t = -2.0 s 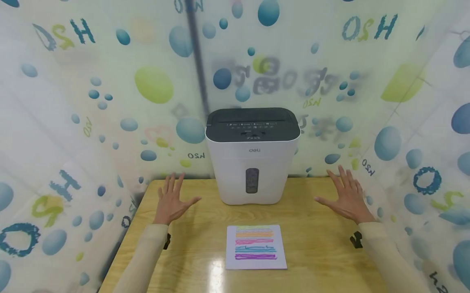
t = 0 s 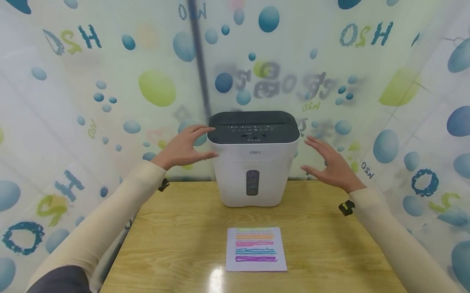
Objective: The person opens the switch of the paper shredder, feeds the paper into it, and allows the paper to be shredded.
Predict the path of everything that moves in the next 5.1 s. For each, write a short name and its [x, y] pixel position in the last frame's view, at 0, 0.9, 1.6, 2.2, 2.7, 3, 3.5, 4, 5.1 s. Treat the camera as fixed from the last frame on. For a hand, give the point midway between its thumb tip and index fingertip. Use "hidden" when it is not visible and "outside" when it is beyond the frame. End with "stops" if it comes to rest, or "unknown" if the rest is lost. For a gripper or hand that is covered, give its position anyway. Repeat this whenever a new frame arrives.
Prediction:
left hand: [211, 142] [241, 139] [251, 139] [253, 144] [252, 145] [252, 145] [252, 145] [251, 145] [255, 137]
right hand: [300, 155] [287, 144] [283, 143] stops

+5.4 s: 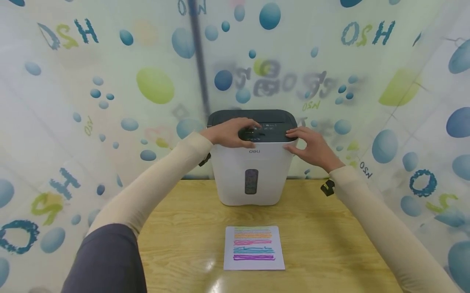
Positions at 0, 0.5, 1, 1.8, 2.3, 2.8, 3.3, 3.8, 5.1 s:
left hand: [254, 136] [237, 128] [207, 135] [200, 177] [208, 199] [221, 220] [234, 239] [238, 251] [241, 250]
right hand: [282, 143] [291, 138] [302, 147] [301, 179] [290, 199] [277, 219] [265, 238] [262, 243] [262, 241]

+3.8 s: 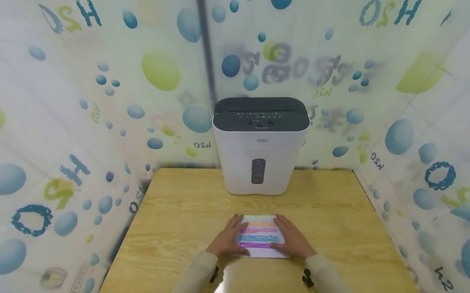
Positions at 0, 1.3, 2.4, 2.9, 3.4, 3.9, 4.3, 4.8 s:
paper sheet with multicolored highlighter stripes: [259, 235] [259, 235] [260, 235] [261, 232] [263, 225] [264, 214] [264, 205] [265, 193]
left hand: [244, 238] [246, 237] [235, 223] [234, 219] [235, 213] [235, 201] [234, 193] [234, 181]
right hand: [268, 231] [268, 229] [280, 222] [282, 217] [285, 210] [287, 200] [287, 192] [289, 180]

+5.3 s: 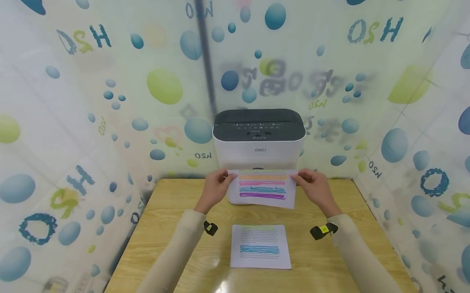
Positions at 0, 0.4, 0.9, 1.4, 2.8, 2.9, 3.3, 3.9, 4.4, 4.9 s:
paper sheet with multicolored highlighter stripes: [262, 188] [263, 178] [262, 162] [262, 145] [259, 104] [259, 102] [257, 100] [257, 103] [258, 105] [259, 108]
left hand: [232, 176] [231, 167] [230, 150] [228, 132] [226, 90] [227, 88] [228, 87] [229, 89] [229, 94] [230, 99]
right hand: [287, 176] [289, 166] [291, 151] [292, 134] [287, 88] [287, 87] [284, 87] [284, 90] [283, 95] [283, 99]

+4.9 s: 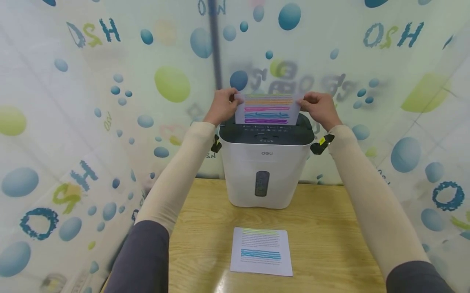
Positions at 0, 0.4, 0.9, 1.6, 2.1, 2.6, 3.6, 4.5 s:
paper sheet with multicolored highlighter stripes: [268, 110] [268, 112] [268, 114] [267, 120] hidden hidden hidden hidden
left hand: [238, 100] [237, 104] [238, 108] [243, 107] [243, 98] [230, 107] [216, 141] [216, 177]
right hand: [293, 102] [293, 105] [292, 110] [289, 109] [291, 105] [303, 114] [311, 147] [304, 177]

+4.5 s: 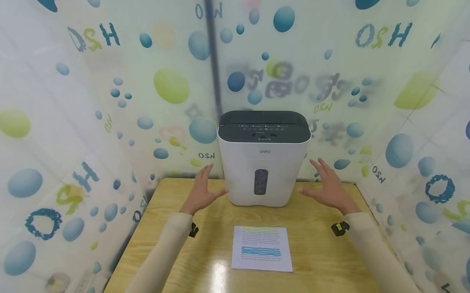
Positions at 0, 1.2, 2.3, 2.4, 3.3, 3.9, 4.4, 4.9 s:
paper sheet with blue and yellow highlighting: [261, 248] [261, 248] [261, 248] [261, 248] [261, 248] [261, 247] [262, 243] [262, 236]
left hand: [216, 176] [234, 216] [244, 254] [245, 256] [243, 257] [244, 252] [244, 249] [238, 238]
right hand: [302, 175] [282, 217] [268, 246] [269, 247] [270, 250] [268, 252] [273, 241] [278, 237]

